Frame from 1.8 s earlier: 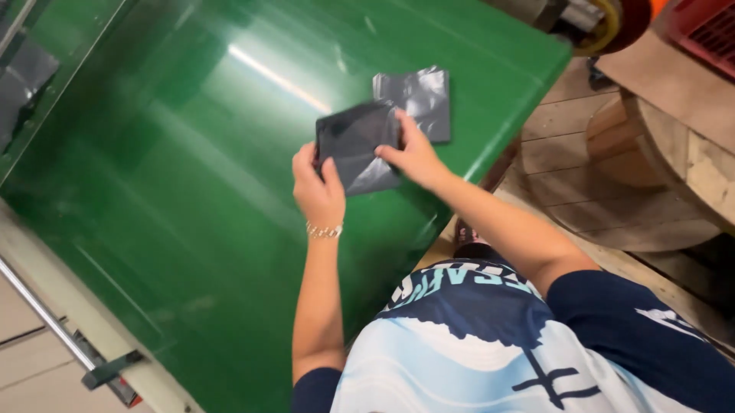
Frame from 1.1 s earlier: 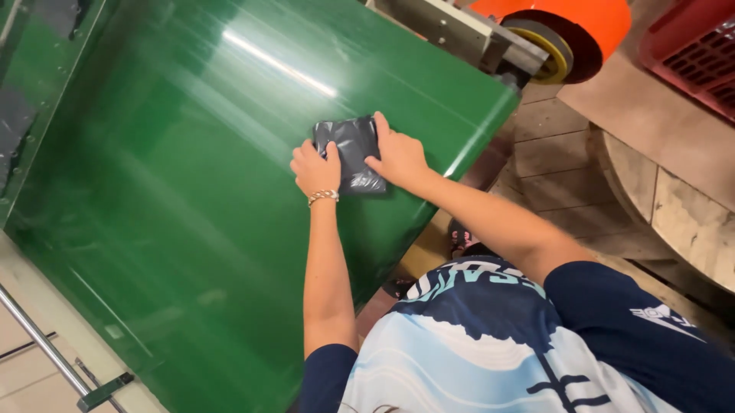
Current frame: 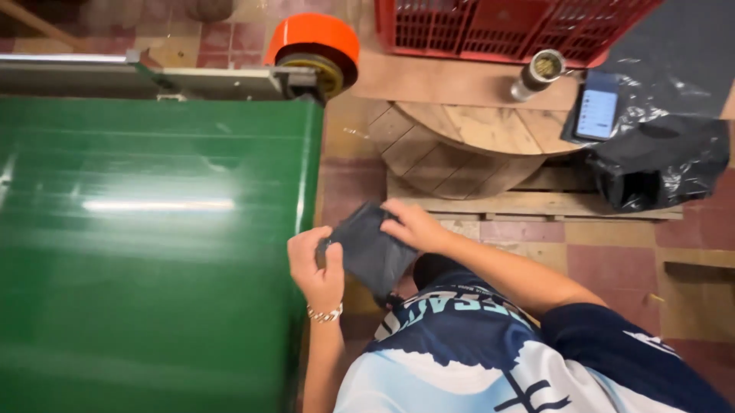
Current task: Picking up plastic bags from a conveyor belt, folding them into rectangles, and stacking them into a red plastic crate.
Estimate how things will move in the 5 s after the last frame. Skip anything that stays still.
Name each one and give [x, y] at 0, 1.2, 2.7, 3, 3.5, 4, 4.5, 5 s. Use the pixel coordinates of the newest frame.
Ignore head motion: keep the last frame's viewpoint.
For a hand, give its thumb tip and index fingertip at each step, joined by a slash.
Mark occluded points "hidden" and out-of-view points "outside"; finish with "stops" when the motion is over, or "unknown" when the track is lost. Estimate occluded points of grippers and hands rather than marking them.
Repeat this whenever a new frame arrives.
folded black plastic bag: [371, 247] [462, 87] [459, 92] [459, 92] [459, 92] [459, 92] hidden hidden
black plastic bag: hidden hidden [163, 252] [174, 242] [168, 242] [150, 256] [189, 238] [176, 243]
left hand: [337, 241]/[330, 231] [391, 217]/[395, 214] [289, 308]/[279, 299] [309, 287]/[274, 281] [281, 277]/[263, 281] [212, 323]/[202, 320] [126, 286]/[120, 292] [129, 262]/[149, 256]
right hand: [380, 221]/[379, 206] [420, 103]/[429, 67] [286, 182]/[294, 151] [280, 185]/[287, 154] [245, 178]/[231, 154] [234, 175]/[224, 185] [146, 194]/[143, 177] [139, 195]/[136, 190]

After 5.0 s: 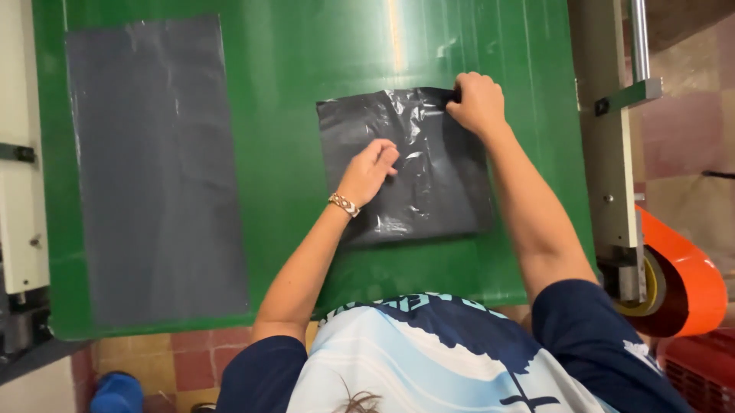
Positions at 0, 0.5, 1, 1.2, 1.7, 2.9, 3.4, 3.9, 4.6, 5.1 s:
black plastic bag: [407, 166] [407, 203] [399, 210] [401, 207] [407, 217] hidden hidden hidden [427, 233] [427, 233]
black plastic bag: [157, 170] [157, 170] [157, 170] [157, 170] [157, 170] [162, 167] [165, 161] [186, 169] [182, 181] [216, 166]
left hand: [388, 145]/[391, 147] [316, 174]/[337, 170] [412, 212]/[406, 180] [400, 222]/[384, 181] [388, 269]/[386, 269] [251, 285]/[224, 262] [225, 251]/[223, 243] [227, 272]/[226, 260] [132, 306]/[128, 296] [100, 151]/[93, 139]
right hand: [453, 104]/[458, 98] [480, 219]/[475, 220] [392, 227]/[396, 188] [400, 209]/[412, 169] [390, 274]/[382, 252] [245, 309]/[214, 286] unknown

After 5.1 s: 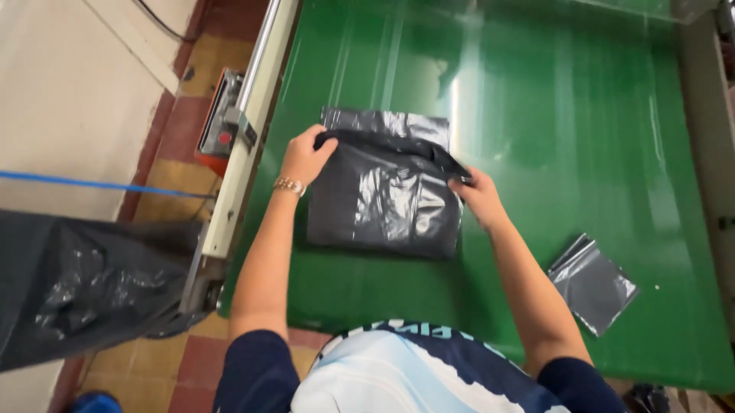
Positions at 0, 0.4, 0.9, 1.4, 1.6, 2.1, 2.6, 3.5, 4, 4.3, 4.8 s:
black plastic bag: [593, 285] [593, 285] [593, 285] [593, 285] [593, 285] [593, 285] [593, 285] [583, 270] [592, 284] [676, 385] outside
black plastic bag: [385, 184] [380, 175] [384, 172] [378, 201] [377, 205] [398, 236] [410, 217] [601, 274] [607, 289] [712, 399] outside
left hand: [338, 142]/[330, 132] [339, 117]/[333, 115] [334, 128]/[351, 141] [326, 196]/[307, 171] [336, 237]/[332, 225] [383, 230]/[388, 239] [399, 198]/[387, 185] [581, 250]/[567, 243] [590, 263]/[590, 250] [692, 383]/[690, 372] outside
right hand: [451, 188]/[451, 182] [427, 132]/[446, 114] [426, 133]/[428, 123] [428, 234]/[420, 225] [421, 240]/[419, 229] [386, 276]/[380, 266] [421, 230]/[417, 227] [612, 289]/[658, 282] [607, 297]/[666, 291] [700, 406]/outside outside

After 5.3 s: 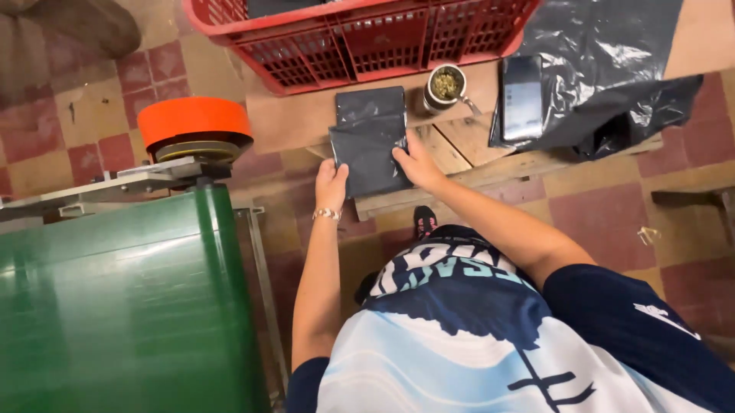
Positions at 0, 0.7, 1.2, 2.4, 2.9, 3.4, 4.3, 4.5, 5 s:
black plastic bag: [372, 156] [373, 116] [370, 118] stops
black plastic bag: hidden hidden hidden hidden hidden hidden [120, 350] [120, 350] [118, 368]
left hand: [346, 165]/[342, 162] [374, 124]/[348, 107] [390, 130]/[369, 106] [416, 184]/[401, 163] [388, 212]/[375, 195] [380, 219]/[370, 203] [319, 303]/[307, 293] [304, 335]/[287, 329] [252, 370]/[212, 381]
right hand: [392, 145]/[393, 126] [502, 165]/[502, 161] [550, 111]/[536, 88] [536, 151]/[533, 130] [536, 153]/[535, 134] [534, 155]/[533, 132] [403, 230]/[402, 220] [316, 263]/[307, 250] [202, 282]/[196, 255]

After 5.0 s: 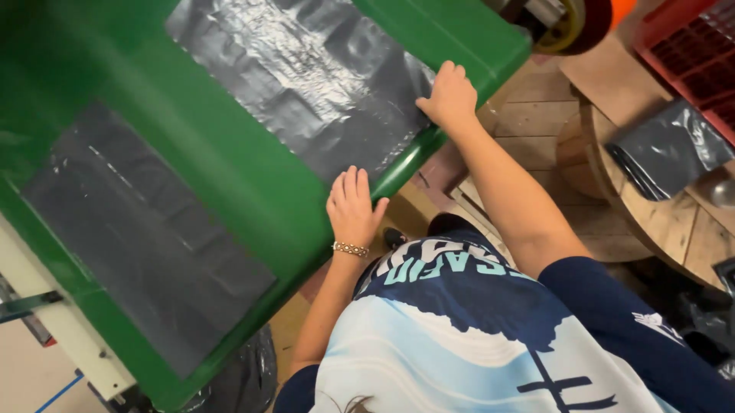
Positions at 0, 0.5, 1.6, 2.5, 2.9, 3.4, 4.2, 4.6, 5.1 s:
black plastic bag: [308, 80] [298, 64] [310, 65] [313, 83] [315, 77] [317, 77] [337, 82] [334, 89] [334, 89]
left hand: [383, 200]/[362, 172] [346, 182]/[344, 179] [227, 57]/[198, 49] [257, 132]/[241, 132] [334, 84]/[309, 63] [309, 140]/[303, 145] [307, 74]/[291, 92] [265, 231]/[239, 236] [227, 302]/[221, 300]
right hand: [416, 102]/[443, 79] [411, 69]/[415, 21] [297, 5]/outside [377, 53]/[365, 48] [297, 92]/[283, 58] [339, 142]/[303, 118] [381, 75]/[378, 68] [297, 240]/[254, 234] [221, 293]/[217, 274]

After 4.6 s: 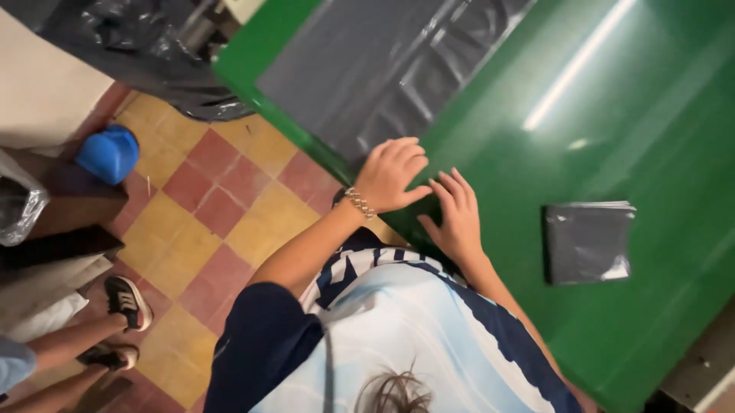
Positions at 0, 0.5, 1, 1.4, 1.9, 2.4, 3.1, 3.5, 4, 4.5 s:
black plastic bag: [390, 63] [404, 39] [403, 45] [416, 56] [431, 61] [433, 56] [406, 67] [407, 95] [426, 104] [436, 110]
left hand: [433, 190]/[426, 161] [345, 142]/[347, 136] [278, 86]/[288, 83] [318, 26]/[316, 19] outside outside [335, 58]/[343, 32] [339, 114]/[338, 105] [424, 68]/[411, 63] [457, 72]/[456, 72]
right hand: [420, 217]/[431, 181] [362, 145]/[378, 133] [379, 133]/[381, 130] [433, 158]/[438, 152] [520, 28]/[536, 29] [507, 17]/[524, 4] [428, 117]/[430, 107] [350, 113]/[351, 97] [434, 127]/[432, 124] [440, 148]/[469, 148]

